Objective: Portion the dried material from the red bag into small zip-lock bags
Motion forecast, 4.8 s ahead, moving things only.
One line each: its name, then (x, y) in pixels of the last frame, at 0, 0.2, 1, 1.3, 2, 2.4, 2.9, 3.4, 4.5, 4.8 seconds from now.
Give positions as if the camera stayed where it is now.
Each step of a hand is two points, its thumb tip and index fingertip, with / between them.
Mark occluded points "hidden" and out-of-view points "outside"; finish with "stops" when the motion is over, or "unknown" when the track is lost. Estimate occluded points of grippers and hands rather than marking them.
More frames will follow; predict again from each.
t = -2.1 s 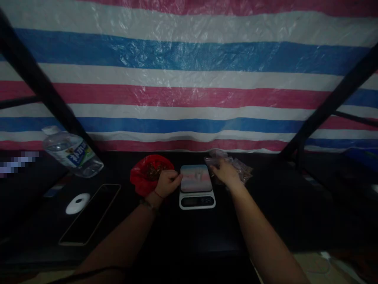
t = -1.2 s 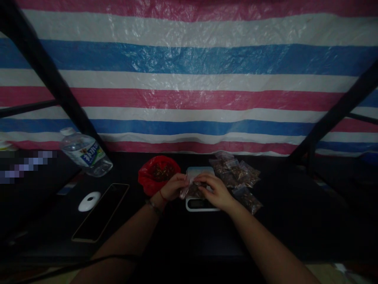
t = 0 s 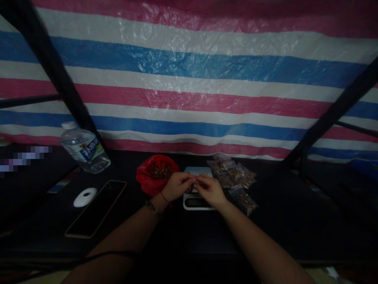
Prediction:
small clear zip-lock bag: (194, 185) (196, 186) (199, 180) (199, 176) (212, 159) (175, 156) (168, 167) (168, 166) (197, 177) (196, 179)
left hand: (197, 180)/(195, 186) (196, 181)/(196, 186) (189, 176)/(190, 183) (189, 169)/(187, 177) (179, 181)/(180, 185) (152, 155)/(157, 157) (150, 154)/(162, 158) (152, 156)/(163, 159) (189, 179)/(189, 172) (186, 174)/(182, 176)
right hand: (194, 186)/(190, 179) (197, 181)/(192, 180) (206, 177)/(204, 175) (201, 179)/(199, 173) (214, 168)/(217, 167) (185, 159)/(184, 154) (171, 157)/(169, 158) (170, 158)/(168, 158) (206, 172)/(205, 172) (207, 173)/(203, 174)

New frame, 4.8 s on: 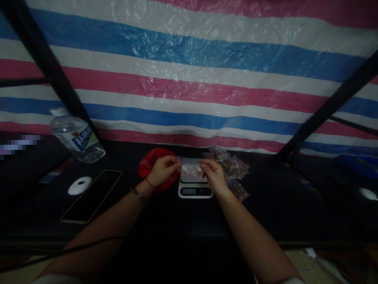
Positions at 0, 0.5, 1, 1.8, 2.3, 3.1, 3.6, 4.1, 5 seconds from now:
small clear zip-lock bag: (191, 169) (192, 187) (188, 175) (189, 181) (190, 182) (189, 178) (211, 165) (230, 194) (230, 194)
small clear zip-lock bag: (238, 189) (238, 189) (238, 189) (238, 189) (238, 189) (238, 189) (239, 190) (239, 190) (190, 173)
left hand: (182, 164)/(178, 166) (188, 181)/(186, 181) (185, 169)/(181, 172) (187, 175)/(186, 176) (189, 178)/(187, 179) (185, 170)/(183, 172) (184, 170)/(184, 172) (185, 172)/(182, 177) (173, 169)/(177, 176)
right hand: (203, 163)/(199, 164) (191, 177)/(192, 180) (193, 171)/(195, 173) (190, 175)/(189, 178) (187, 178)/(188, 185) (197, 169)/(194, 178) (218, 158)/(216, 159) (236, 183)/(238, 182) (189, 168)/(189, 169)

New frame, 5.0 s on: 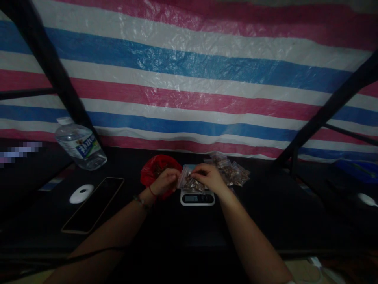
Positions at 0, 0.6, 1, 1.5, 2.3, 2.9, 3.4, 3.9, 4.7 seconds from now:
small clear zip-lock bag: (193, 181) (188, 182) (187, 187) (187, 188) (180, 181) (203, 161) (203, 161) (175, 163) (152, 173)
left hand: (176, 177)/(179, 183) (184, 179)/(180, 186) (190, 186)/(184, 191) (190, 184)/(183, 191) (177, 181)/(170, 187) (174, 181)/(169, 182) (172, 188)/(164, 192) (157, 166)/(156, 154) (150, 165)/(156, 162)
right hand: (191, 175)/(192, 176) (187, 184)/(189, 189) (180, 191)/(189, 193) (188, 187)/(192, 194) (189, 182)/(191, 169) (205, 166)/(208, 161) (204, 167)/(208, 161) (181, 167)/(184, 157) (162, 160)/(160, 162)

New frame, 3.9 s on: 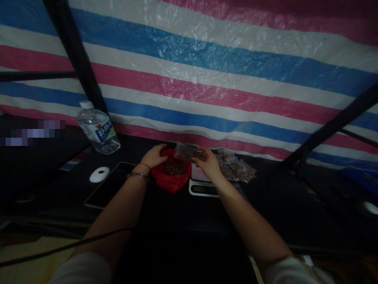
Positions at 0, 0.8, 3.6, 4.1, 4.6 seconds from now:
small clear zip-lock bag: (190, 153) (170, 160) (263, 196) stops
small clear zip-lock bag: hidden hidden (240, 160) (236, 162) (233, 157)
right hand: (193, 158)/(196, 149) (176, 150)/(173, 151) (293, 259)/(282, 251) (241, 166)/(243, 162) (237, 163)/(239, 161)

